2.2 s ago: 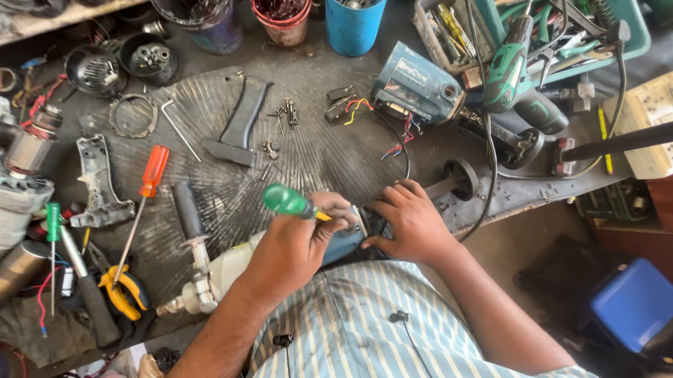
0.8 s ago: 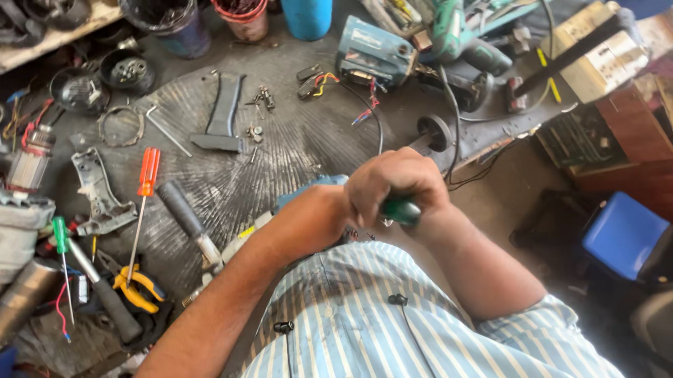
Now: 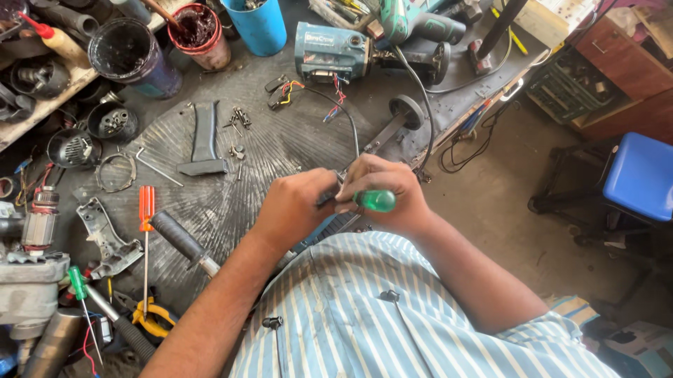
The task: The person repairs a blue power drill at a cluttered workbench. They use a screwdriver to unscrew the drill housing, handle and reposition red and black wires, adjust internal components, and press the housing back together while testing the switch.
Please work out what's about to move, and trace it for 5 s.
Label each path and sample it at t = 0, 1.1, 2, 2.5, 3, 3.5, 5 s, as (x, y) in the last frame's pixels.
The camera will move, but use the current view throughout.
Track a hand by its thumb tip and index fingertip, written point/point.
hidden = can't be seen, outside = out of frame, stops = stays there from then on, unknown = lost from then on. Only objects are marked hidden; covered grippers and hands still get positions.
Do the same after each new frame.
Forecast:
blue and grey power drill: (313, 233) (254, 238) (265, 233) (265, 237) (255, 231) (256, 226) (246, 219)
green-handled screwdriver with yellow shaft: (363, 200) (360, 235) (331, 215) (336, 191) (352, 177) (352, 172) (324, 176)
small carbon brush with spring: hidden hidden hidden hidden hidden (332, 201) (308, 195)
left hand: (341, 203)/(333, 189) (329, 211)/(324, 197) (291, 199)/(285, 193) (286, 200)/(283, 194) (334, 206)/(325, 193) (331, 210)/(318, 198) (287, 194)/(298, 196)
right hand: (338, 208)/(339, 194) (341, 227)/(338, 220) (343, 215)/(330, 201) (342, 207)/(344, 200) (349, 203)/(350, 196) (347, 197)/(343, 188) (322, 204)/(320, 192)

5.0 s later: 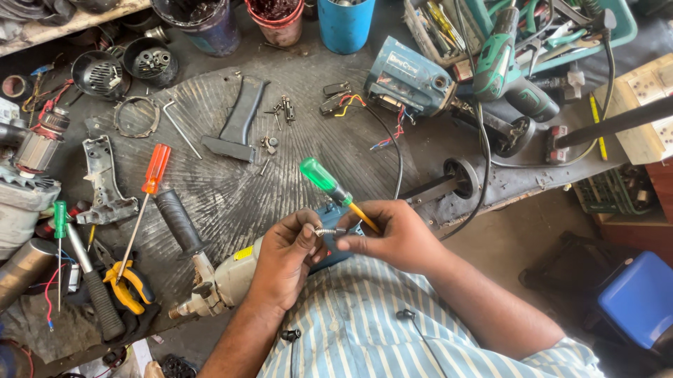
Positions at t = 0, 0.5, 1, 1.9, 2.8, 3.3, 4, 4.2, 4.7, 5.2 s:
blue and grey power drill: (260, 260) (260, 260) (260, 260) (261, 229) (266, 215) (261, 213) (271, 214) (272, 214) (281, 237) (273, 214)
green-handled screwdriver with yellow shaft: (350, 206) (312, 140) (301, 107) (315, 111) stops
left hand: (310, 225)/(319, 226) (294, 172)/(292, 169) (258, 133)/(269, 118) (181, 197)/(161, 206) (187, 174)/(164, 164) (194, 178)/(176, 177) (198, 180)/(177, 171) (200, 184)/(179, 176) (220, 280)/(197, 274) (190, 196)/(184, 189)
right hand: (342, 247)/(343, 229) (317, 161)/(322, 166) (312, 131)/(295, 101) (342, 237)/(336, 176) (335, 226)/(340, 169) (327, 223)/(342, 168) (327, 222)/(346, 169) (330, 222)/(346, 171) (351, 249)/(341, 187) (336, 232)/(335, 172)

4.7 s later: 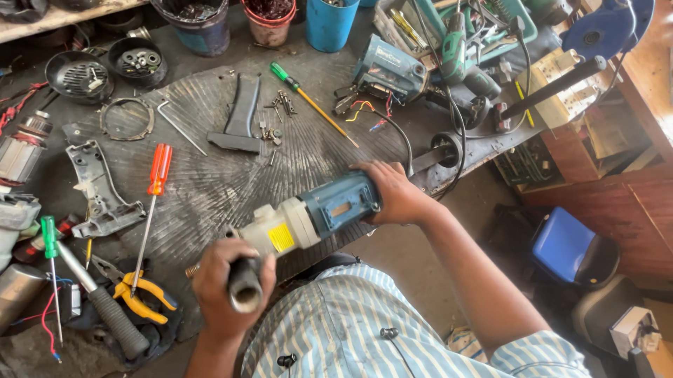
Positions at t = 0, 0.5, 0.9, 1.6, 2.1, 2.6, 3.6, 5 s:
blue and grey power drill: (307, 217) (292, 199) (290, 214) stops
red and black test leads with plug: hidden hidden hidden hidden outside outside outside (471, 321)
left hand: (267, 258)/(248, 254) (227, 182)/(221, 175) (195, 229)/(139, 198) outside outside outside outside unknown
right hand: (366, 222)/(351, 166) (349, 210)/(342, 155) (358, 215)/(356, 147) (366, 220)/(361, 173) (343, 209)/(358, 154) (342, 230)/(393, 195) (299, 357)/outside outside

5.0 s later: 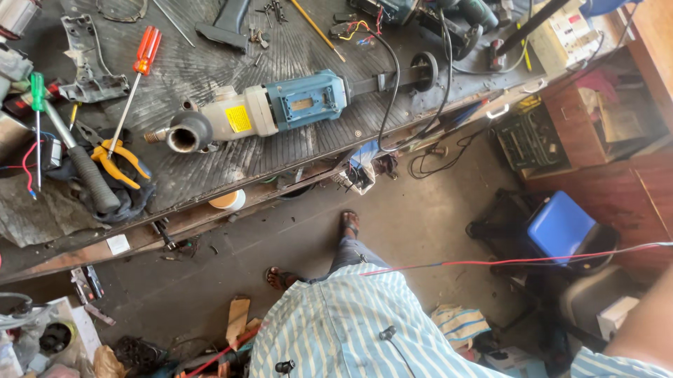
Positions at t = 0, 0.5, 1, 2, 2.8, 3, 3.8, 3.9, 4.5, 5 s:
red and black test leads with plug: (447, 264) (357, 209) (418, 161) (440, 148) (422, 152) (384, 174) (400, 173) (399, 183) (398, 168) (387, 170)
right hand: outside (479, 171)/(467, 172) (435, 168)/(431, 162) (602, 36)/(603, 24) outside (554, 19)/(561, 12) (414, 151)/(406, 153) (421, 143)/(416, 146) (421, 156)/(417, 161) (405, 138)/(401, 133)

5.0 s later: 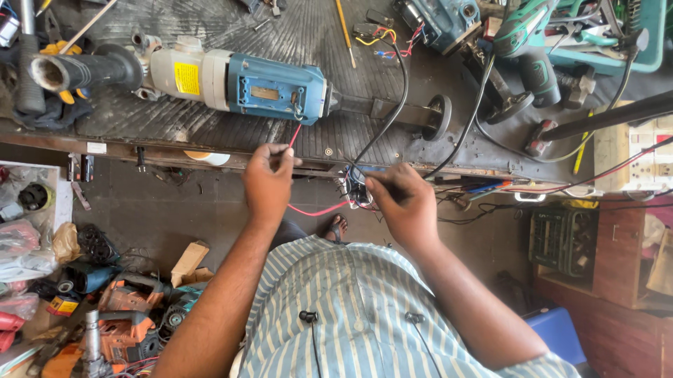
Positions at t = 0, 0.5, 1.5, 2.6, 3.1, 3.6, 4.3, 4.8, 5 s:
red and black test leads with plug: (331, 209) (299, 191) (270, 192) (265, 154) stops
left hand: (294, 138)/(290, 135) (278, 143)/(278, 127) (265, 149)/(273, 138) (298, 38)/(296, 42) (296, 34)/(296, 40) (299, 36)/(298, 41) (308, 37)/(300, 36) stops
right hand: (368, 184)/(369, 175) (332, 154)/(335, 152) (331, 155)/(334, 155) (319, 173)/(326, 170) (312, 160)/(318, 156) (316, 150)/(323, 148) (327, 141)/(335, 139) (324, 147)/(331, 146) (315, 157)/(323, 154)

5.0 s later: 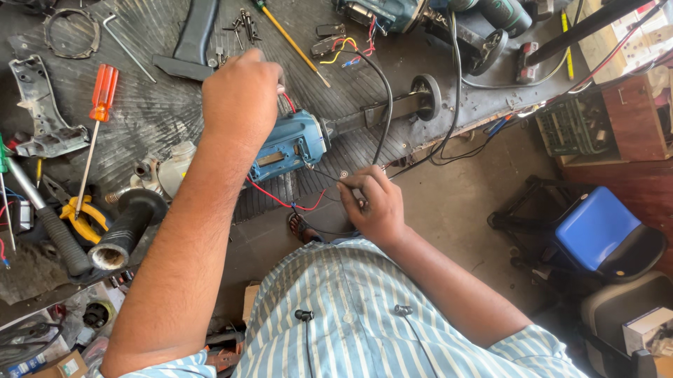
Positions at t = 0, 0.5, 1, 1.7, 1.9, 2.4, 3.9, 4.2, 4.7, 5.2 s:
red and black test leads with plug: (294, 206) (295, 207) (299, 205) (337, 231) (341, 230) (340, 221) (344, 238) (351, 241) (377, 180) (394, 204)
left hand: (281, 86)/(274, 86) (281, 86)/(276, 86) (236, 88)/(229, 82) (308, 201)/(320, 200) (313, 199)/(325, 198) (314, 199)/(328, 197) (311, 184)/(313, 181) (329, 217)/(331, 218) (377, 201)/(380, 200) (366, 200)/(365, 197)
right hand: (339, 186)/(346, 182) (336, 195)/(342, 189) (336, 195)/(343, 189) (336, 191)/(341, 187) (336, 193)/(340, 188) (337, 199)/(337, 190) (344, 175)/(348, 171) (384, 190)/(383, 186) (391, 212)/(391, 203) (669, 40)/outside

